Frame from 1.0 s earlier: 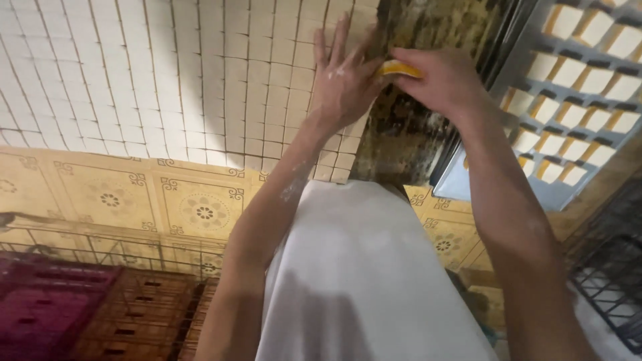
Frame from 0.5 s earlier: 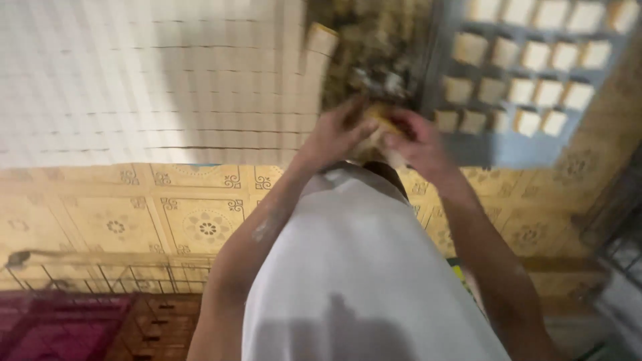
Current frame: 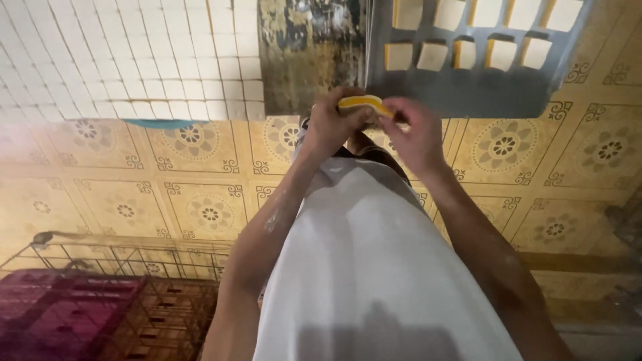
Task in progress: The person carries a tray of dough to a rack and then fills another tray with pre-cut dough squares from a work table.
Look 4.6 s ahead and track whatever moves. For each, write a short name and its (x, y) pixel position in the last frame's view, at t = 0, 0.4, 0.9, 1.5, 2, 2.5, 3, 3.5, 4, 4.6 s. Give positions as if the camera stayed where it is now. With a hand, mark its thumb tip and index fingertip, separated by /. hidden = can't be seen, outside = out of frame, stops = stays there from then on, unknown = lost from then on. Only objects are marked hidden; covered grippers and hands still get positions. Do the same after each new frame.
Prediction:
yellow-edged strip of dough squares: (365, 104) (357, 121) (379, 123) (425, 123) hidden hidden hidden hidden hidden hidden
yellow-edged strip of dough squares: hidden hidden hidden hidden hidden outside (233, 5) (347, 71) (451, 108) (527, 106)
left hand: (372, 110)/(363, 91) (369, 122)/(357, 108) (375, 132)/(377, 116) (425, 133)/(418, 111) (412, 113)/(410, 96) (225, 34)/(215, 10) (226, 7)/(231, 2) (337, 90)/(329, 51) (455, 106)/(448, 93) (513, 124)/(517, 95)
right hand: (381, 119)/(384, 103) (376, 134)/(377, 125) (398, 126)/(400, 104) (427, 130)/(426, 115) (460, 117)/(460, 110) outside (238, 16)/outside (347, 84)/(353, 54) (460, 143)/(464, 139) (524, 118)/(537, 101)

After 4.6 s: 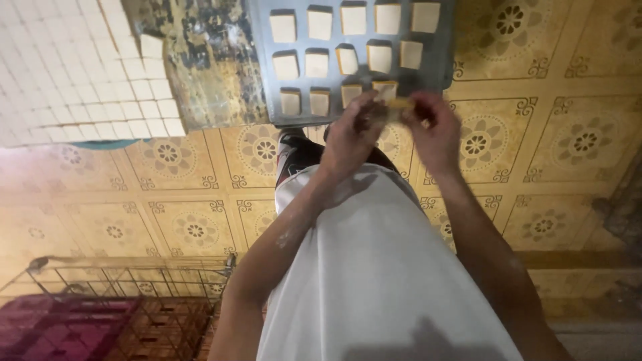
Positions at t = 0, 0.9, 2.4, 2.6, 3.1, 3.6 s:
grey metal baking tray: (353, 52) outside (55, 356) outside outside outside
left hand: (387, 122)/(379, 95) (262, 98)/(261, 85) outside outside outside outside
right hand: (402, 116)/(409, 99) (432, 93)/(442, 79) (99, 325)/(95, 310) outside outside outside

